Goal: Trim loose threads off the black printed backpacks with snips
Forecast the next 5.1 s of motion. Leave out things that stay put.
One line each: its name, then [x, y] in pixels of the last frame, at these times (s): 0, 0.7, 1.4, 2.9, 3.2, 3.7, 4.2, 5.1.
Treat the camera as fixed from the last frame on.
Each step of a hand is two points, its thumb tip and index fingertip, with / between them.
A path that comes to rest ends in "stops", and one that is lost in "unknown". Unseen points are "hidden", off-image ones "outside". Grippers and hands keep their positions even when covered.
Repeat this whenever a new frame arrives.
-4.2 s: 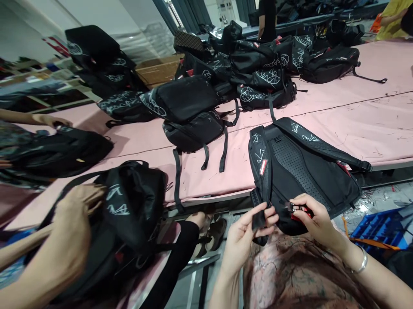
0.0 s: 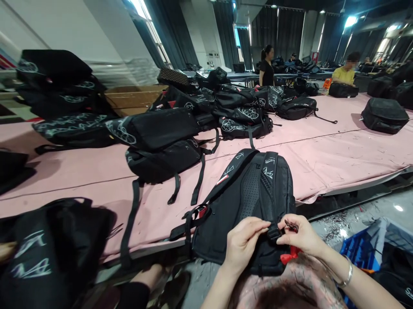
thread snips with red ribbon: [292, 227] [290, 222] [293, 222] [296, 222] [289, 242] [296, 243] [284, 220] [290, 217]
left hand: [263, 230]/[271, 228] [263, 223]/[267, 229] [261, 222]/[264, 224] [258, 218]/[258, 223] [264, 213]/[266, 221] [261, 211]/[257, 216] [265, 214]/[259, 219] [268, 214]/[264, 217]
right hand: [274, 244]/[278, 233] [292, 222]/[288, 219] [293, 224]/[295, 226] [290, 231]/[286, 219] [283, 237]/[286, 245] [289, 246]/[288, 224] [285, 221]/[284, 220] [290, 222]/[288, 222]

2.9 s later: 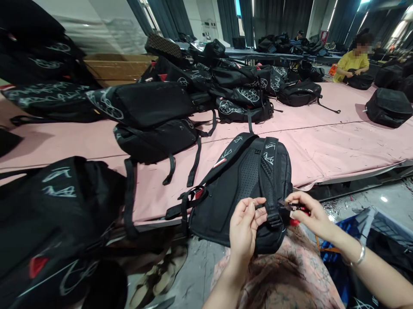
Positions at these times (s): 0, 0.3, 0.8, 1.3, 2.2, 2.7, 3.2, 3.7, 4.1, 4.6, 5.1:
black printed backpack: [242, 191] [246, 189] [246, 186] [245, 188] [247, 185] [249, 187] [251, 189] [254, 192] [251, 188] stops
thread snips with red ribbon: [294, 207] [284, 225] [292, 226] [282, 204] [288, 202] [308, 236] [312, 233] [316, 231] [291, 219] [293, 218] [288, 219]
left hand: [256, 202]/[256, 206] [262, 196]/[263, 204] [258, 195]/[254, 200] [262, 198]/[256, 202] [266, 198]/[261, 201] unknown
right hand: [287, 216]/[284, 203] [279, 220]/[282, 228] [285, 229]/[285, 209] [283, 205]/[281, 205] [287, 206]/[285, 206] [297, 235]/[298, 238] unknown

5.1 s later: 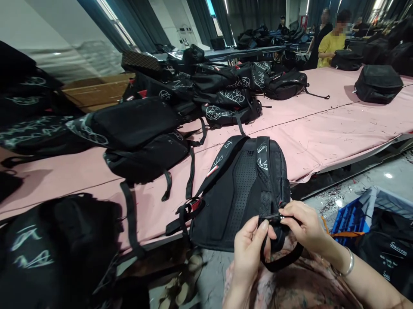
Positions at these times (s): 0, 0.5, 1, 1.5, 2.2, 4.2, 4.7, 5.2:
black printed backpack: [240, 192] [240, 193] [242, 192] [243, 192] [244, 191] [234, 155] [211, 157] [224, 157]
thread snips with red ribbon: [281, 217] [297, 201] [287, 210] [285, 212] [298, 214] hidden hidden hidden
left hand: [269, 223]/[271, 232] [282, 232]/[282, 225] [266, 223]/[266, 218] [268, 224]/[269, 219] [200, 254]/[220, 269] [169, 159]/[140, 141] [185, 154]/[170, 132] [190, 124]/[189, 137]
right hand: [285, 218]/[281, 217] [283, 209]/[290, 215] [290, 212]/[285, 208] [287, 215]/[283, 211] [293, 223]/[289, 210] unknown

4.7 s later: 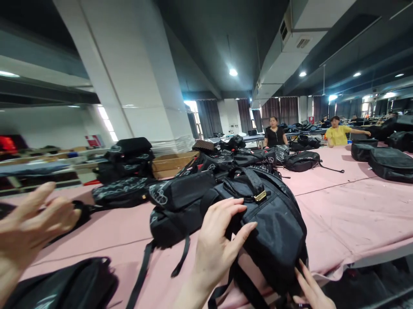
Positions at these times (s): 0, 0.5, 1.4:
black printed backpack: [261, 227] [262, 227] [273, 227]
left hand: [249, 224]/[245, 211] [252, 206]/[249, 213] [281, 253]/[279, 222]

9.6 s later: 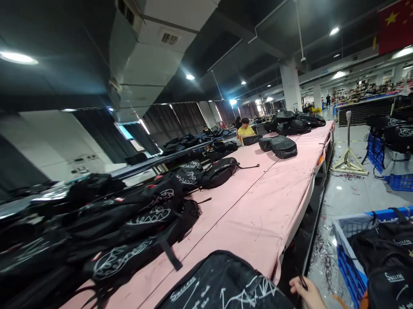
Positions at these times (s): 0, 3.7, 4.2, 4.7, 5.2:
thread snips with red ribbon: [302, 282] hidden hidden outside outside

